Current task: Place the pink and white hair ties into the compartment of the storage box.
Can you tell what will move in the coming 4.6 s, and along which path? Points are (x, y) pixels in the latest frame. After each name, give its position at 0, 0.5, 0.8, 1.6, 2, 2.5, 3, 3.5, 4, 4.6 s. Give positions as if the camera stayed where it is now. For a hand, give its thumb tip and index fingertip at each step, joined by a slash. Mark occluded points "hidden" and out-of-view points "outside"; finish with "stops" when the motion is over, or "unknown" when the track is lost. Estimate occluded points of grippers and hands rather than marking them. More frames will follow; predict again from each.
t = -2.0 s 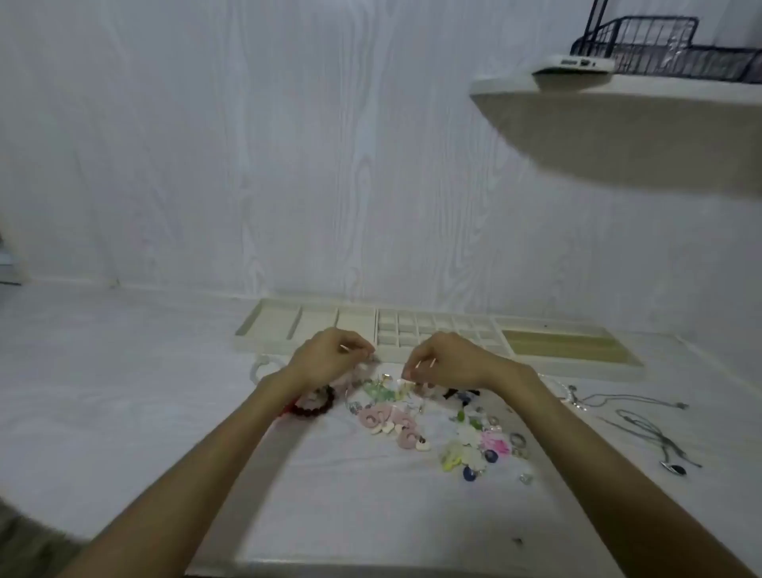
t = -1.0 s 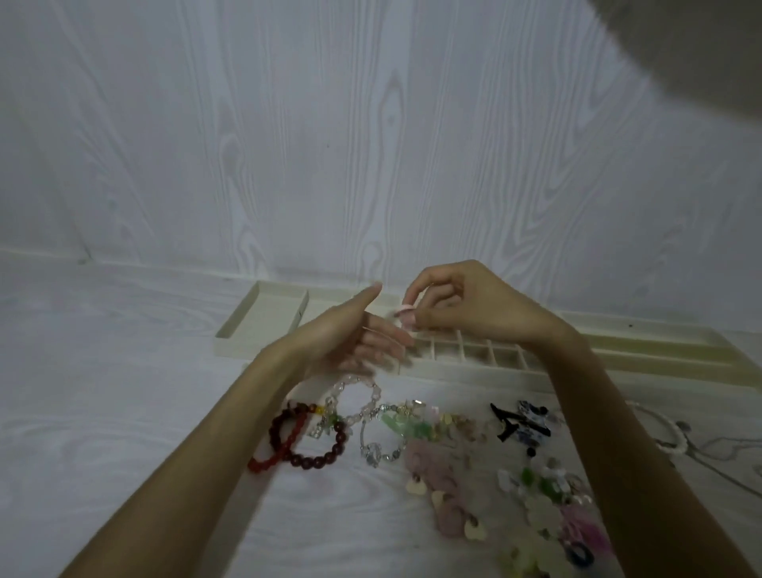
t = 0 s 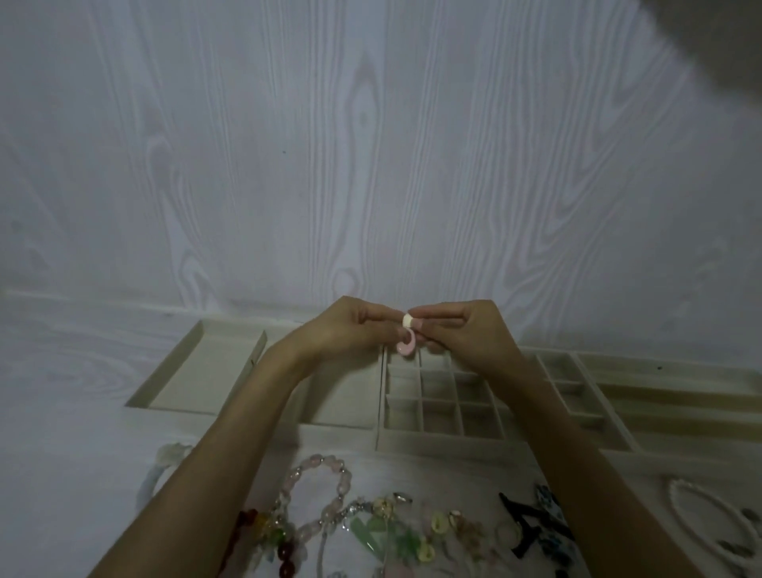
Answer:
pink loop hair tie with white heart: (407, 338) (403, 352) (405, 354) (400, 348) (401, 354) stops
pink loop hair tie with white heart: outside outside outside outside outside outside outside (424, 520) (403, 406) (408, 332)
left hand: (405, 333)/(416, 325) (407, 345)/(410, 338) (410, 348)/(403, 339) (398, 339)/(382, 357) (390, 334)/(404, 338) (373, 367)/(391, 368) outside (416, 554)/(420, 539) (410, 378)/(411, 380) (396, 320)/(395, 305)
right hand: (410, 322)/(409, 309) (414, 338)/(413, 328) (410, 344)/(405, 335) (403, 342)/(403, 336) (406, 341)/(407, 340) (438, 407)/(427, 407) outside (465, 573)/(454, 562) (434, 383)/(415, 373) (408, 318)/(403, 307)

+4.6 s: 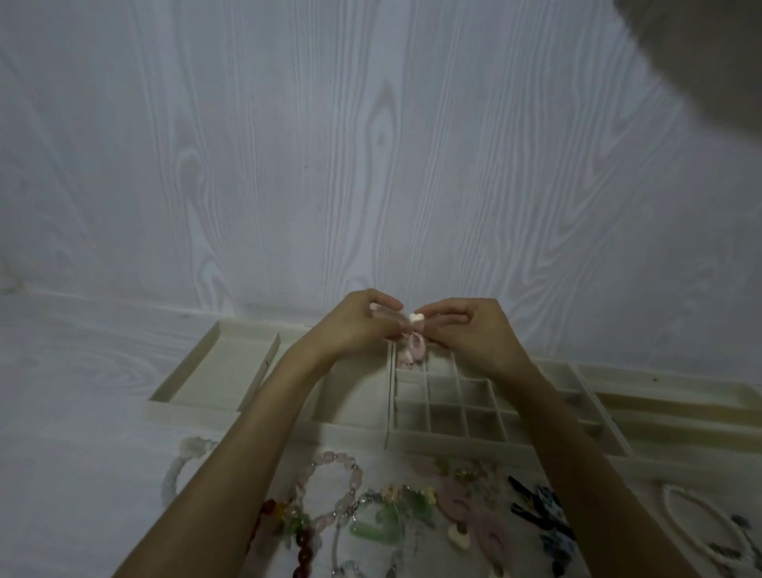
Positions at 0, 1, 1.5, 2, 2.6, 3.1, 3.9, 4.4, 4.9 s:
pink loop hair tie with white heart: (416, 338) (416, 357) (415, 357) (410, 360) (413, 357) (408, 354) (409, 365) stops
left hand: (406, 326)/(404, 312) (418, 354)/(416, 345) (405, 350)/(406, 353) (382, 336)/(402, 336) (386, 339)/(418, 341) (378, 332)/(406, 338) (386, 341)/(410, 355) (385, 344)/(410, 359) (385, 340)/(412, 351)
right hand: (417, 324)/(413, 314) (418, 354)/(421, 345) (415, 353)/(414, 344) (408, 359)/(406, 350) (441, 334)/(416, 339) (400, 361)/(419, 350) (401, 353)/(407, 351) (406, 355)/(409, 359) (414, 353)/(412, 351)

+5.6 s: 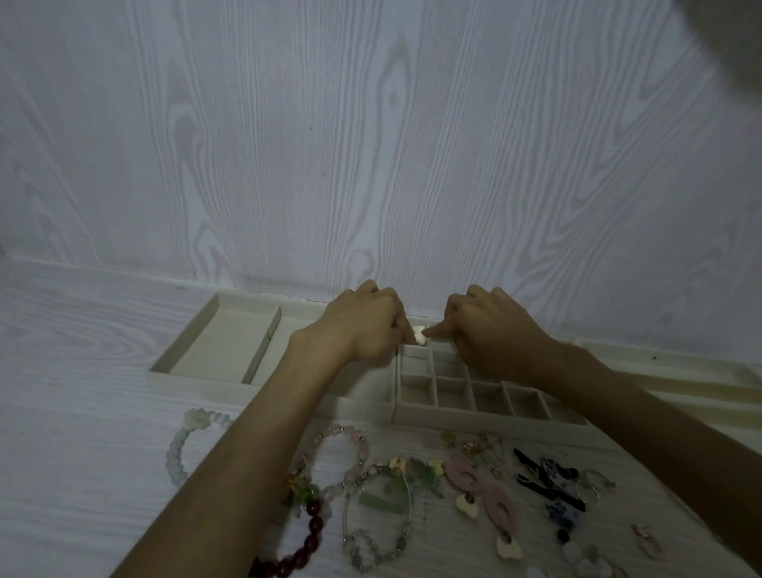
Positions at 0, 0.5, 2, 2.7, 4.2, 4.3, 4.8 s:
pink loop hair tie with white heart: (462, 481) (462, 481) (462, 481) hidden (445, 338) stops
left hand: (399, 325)/(420, 338) (405, 323)/(421, 333) (394, 341)/(418, 349) (443, 504)/(471, 472) (450, 334)/(441, 325) stops
right hand: (445, 321)/(411, 311) (451, 308)/(419, 314) (472, 373)/(448, 378) (460, 514)/(465, 500) (447, 334)/(445, 330) (445, 335)/(444, 332) (447, 327)/(443, 326)

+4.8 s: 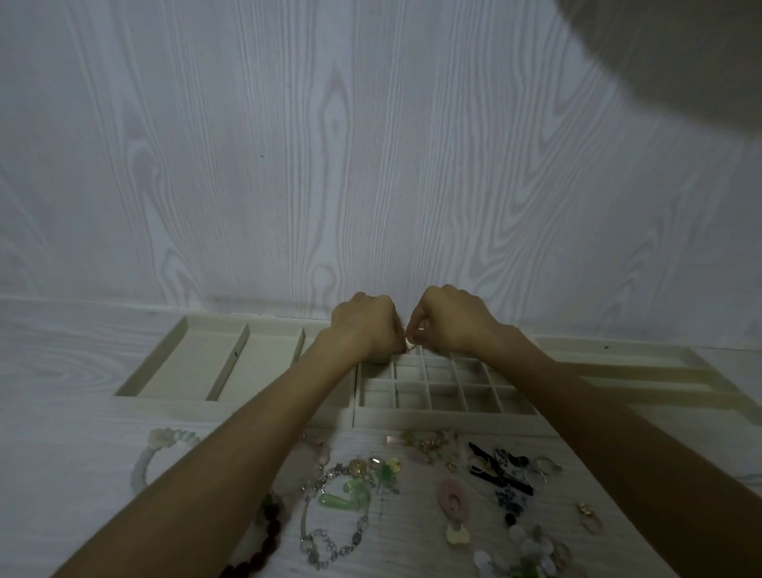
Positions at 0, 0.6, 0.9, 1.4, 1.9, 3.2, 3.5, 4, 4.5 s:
pink loop hair tie with white heart: (454, 509) (454, 509) (453, 511) (445, 458) (406, 355) (416, 309) (408, 339) stops
left hand: (411, 337)/(399, 334) (389, 404)/(408, 402) (409, 429)/(430, 432) (413, 360)/(403, 428) (404, 326)/(417, 328) (406, 318)/(407, 313) (406, 333)/(408, 327) (413, 331)/(410, 324) (398, 339)/(400, 337)
right hand: (408, 332)/(405, 332) (428, 378)/(417, 381) (450, 506)/(438, 486) (447, 466)/(442, 457) (400, 364)/(397, 355) (418, 300)/(416, 304) (413, 336)/(417, 333) (410, 332)/(415, 332) (409, 334)/(411, 331)

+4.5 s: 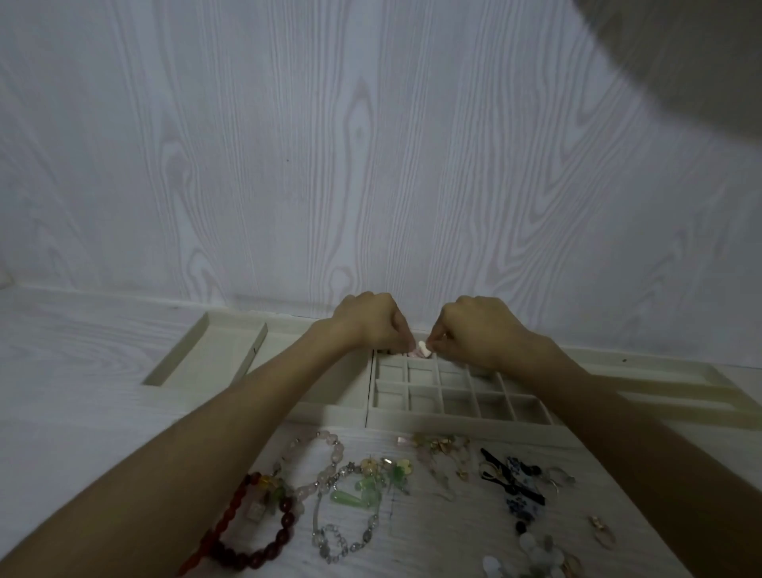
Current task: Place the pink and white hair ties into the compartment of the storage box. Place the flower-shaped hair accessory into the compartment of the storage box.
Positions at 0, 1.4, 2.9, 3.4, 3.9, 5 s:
white flower accessory with blue bead: outside outside outside outside (510, 537) (458, 326)
left hand: (412, 343)/(414, 341) (393, 327)/(422, 340) (425, 434)/(445, 436) outside/(524, 569) (478, 470)/(492, 471) (464, 322)/(460, 318)
right hand: (423, 338)/(425, 335) (459, 331)/(428, 335) (516, 468)/(494, 460) outside (514, 528)/(528, 556) (480, 340)/(465, 330)

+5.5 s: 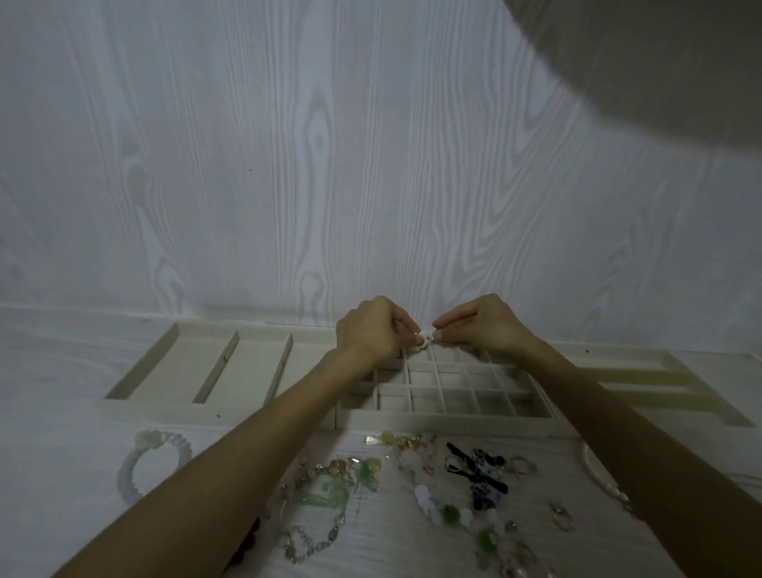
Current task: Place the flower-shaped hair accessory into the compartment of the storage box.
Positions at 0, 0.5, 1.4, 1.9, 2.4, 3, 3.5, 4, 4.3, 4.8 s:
white flower accessory with blue bead: (424, 338) (420, 347) (416, 353) (416, 353) (416, 353) (416, 353) hidden hidden hidden hidden
white flower accessory with blue bead: outside outside outside outside (452, 441) (418, 311) (416, 347) (417, 353) stops
left hand: (424, 332)/(418, 329) (414, 338)/(404, 329) (412, 393)/(429, 387) outside (423, 427)/(438, 411) (419, 307)/(416, 307) (410, 337)/(415, 332) (410, 338)/(412, 334) (408, 332)/(417, 327) (397, 336)/(424, 330)
right hand: (434, 336)/(434, 324) (425, 353)/(418, 338) (472, 422)/(457, 427) outside (454, 443)/(466, 471) (414, 315)/(417, 304) (426, 331)/(431, 334) (414, 340)/(422, 341) (411, 334)/(419, 338) (456, 342)/(424, 342)

